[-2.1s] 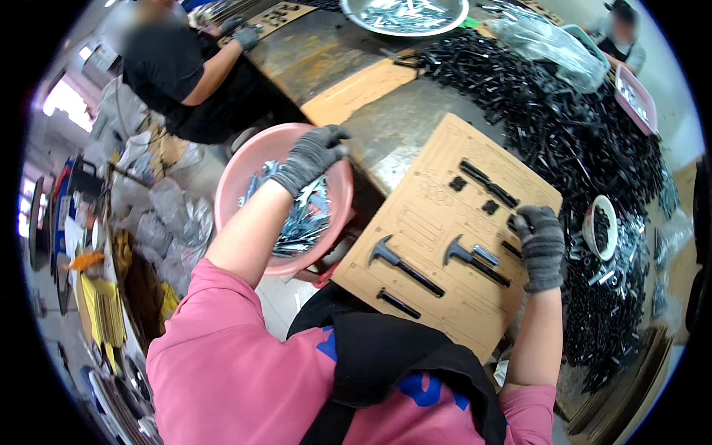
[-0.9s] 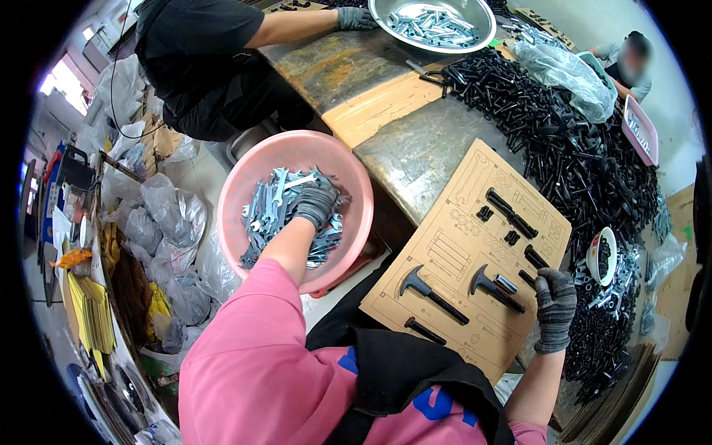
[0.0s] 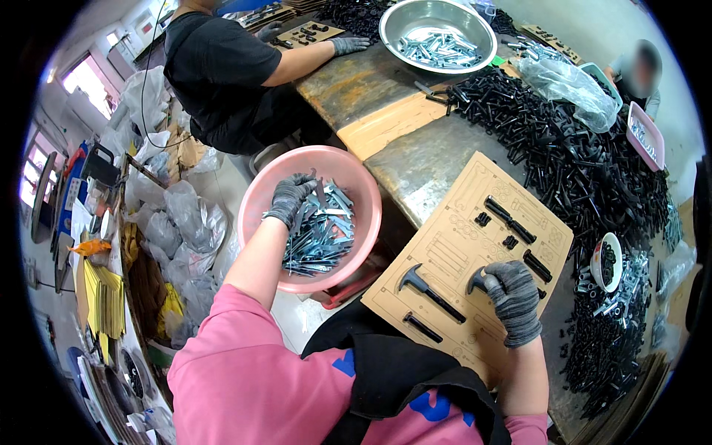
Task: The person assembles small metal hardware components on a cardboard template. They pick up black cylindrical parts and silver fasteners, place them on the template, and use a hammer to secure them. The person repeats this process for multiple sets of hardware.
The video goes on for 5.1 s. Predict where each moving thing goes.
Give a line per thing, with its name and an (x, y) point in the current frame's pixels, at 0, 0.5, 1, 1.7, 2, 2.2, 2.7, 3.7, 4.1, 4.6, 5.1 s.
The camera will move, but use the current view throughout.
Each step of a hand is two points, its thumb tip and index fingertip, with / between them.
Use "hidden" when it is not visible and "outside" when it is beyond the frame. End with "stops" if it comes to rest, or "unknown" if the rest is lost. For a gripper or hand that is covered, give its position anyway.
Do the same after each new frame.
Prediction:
silver open-end wrench: (318, 189) (408, 209) (468, 251) (461, 161) (459, 182) (463, 182) (466, 183) (464, 187) (467, 187) hidden hidden
bunch of black washers: hidden hidden hidden hidden hidden hidden (610, 254) (497, 187) (500, 193) (500, 191) hidden
left hand: (314, 184)/(312, 179) (406, 186)/(407, 181) (477, 231)/(480, 235) (468, 167)/(461, 157) (467, 183)/(464, 171) (467, 188)/(459, 176) (462, 191)/(454, 183) (451, 184)/(449, 180) (462, 185)/(463, 178) (491, 191)/(494, 184) (486, 187)/(489, 184)
right hand: (488, 278)/(489, 273) (430, 274)/(436, 245) (497, 265)/(499, 245) (601, 268)/(608, 259) (598, 266)/(597, 259) (599, 268)/(600, 260) (612, 246)/(613, 245) (494, 187)/(499, 187) (503, 188)/(511, 191) (509, 200)/(502, 194) (500, 195)/(502, 192)

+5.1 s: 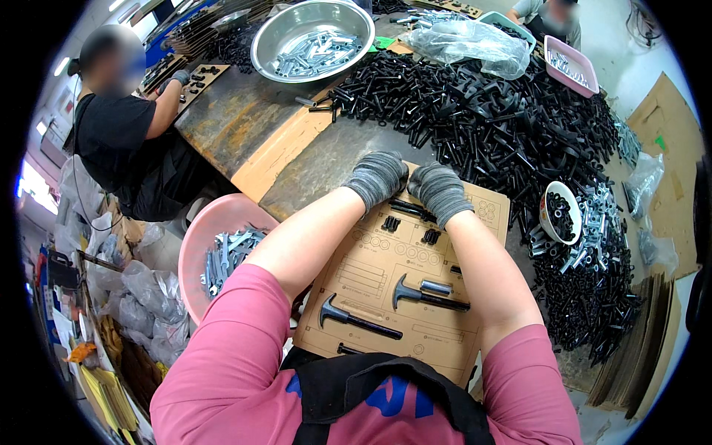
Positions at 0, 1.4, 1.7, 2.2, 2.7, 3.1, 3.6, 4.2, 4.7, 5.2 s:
cardboard template with hardware: (403, 264) (404, 262) (401, 259) (306, 246) (276, 221) (261, 182) (260, 169) stops
printed cardboard template: hidden hidden hidden (447, 252) (447, 252) (396, 264) (410, 270) (420, 272) (418, 274) (414, 268)
left hand: (395, 183)/(398, 178) (364, 202)/(353, 189) (284, 243)/(284, 235) (216, 310)/(235, 283) (211, 267)/(219, 254) (192, 220)/(206, 208) (182, 209)/(190, 199) (413, 234)/(418, 207) (416, 240)/(419, 217) (420, 240)/(422, 216)
right hand: (413, 186)/(417, 181) (494, 287)/(497, 265) (489, 289)/(488, 266) (403, 283)/(396, 258) (342, 263)/(339, 239) (400, 276)/(395, 250) (463, 300)/(466, 274) (549, 292)/(559, 275) (590, 265)/(595, 260) (441, 286)/(444, 275)

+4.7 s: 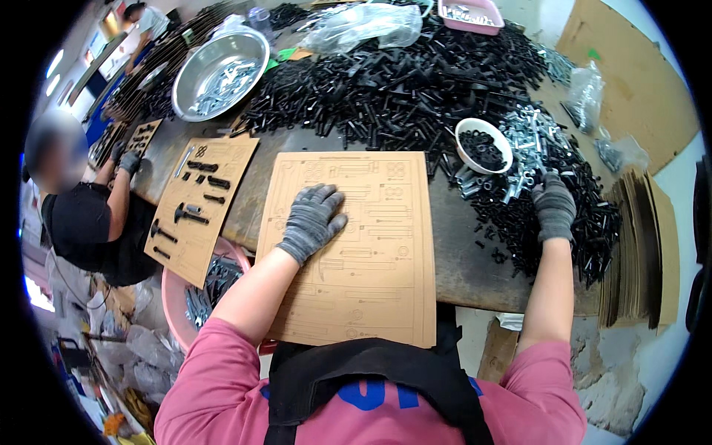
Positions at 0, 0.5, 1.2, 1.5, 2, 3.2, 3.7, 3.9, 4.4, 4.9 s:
black hammer-head T-bolt: hidden hidden hidden hidden hidden hidden hidden (471, 210) (341, 258) (360, 262)
black hammer-head T-bolt: hidden hidden hidden hidden hidden hidden hidden hidden (387, 263) (445, 238)
left hand: (342, 217)/(338, 196) (345, 216)/(340, 194) (339, 217)/(337, 196) (340, 218)/(336, 196) (337, 218)/(335, 196) (340, 217)/(338, 195) (339, 215)/(337, 195) (341, 214)/(338, 194) (322, 234)/(323, 218) (335, 267)/(330, 258)
right hand: (537, 186)/(542, 180) (371, 251)/(371, 239) (453, 211)/(456, 202) (539, 190)/(547, 181) (538, 162)/(537, 152) (511, 187)/(509, 186) (568, 171)/(570, 172) (502, 203)/(509, 198) (381, 266)/(382, 254) (425, 237)/(432, 232)

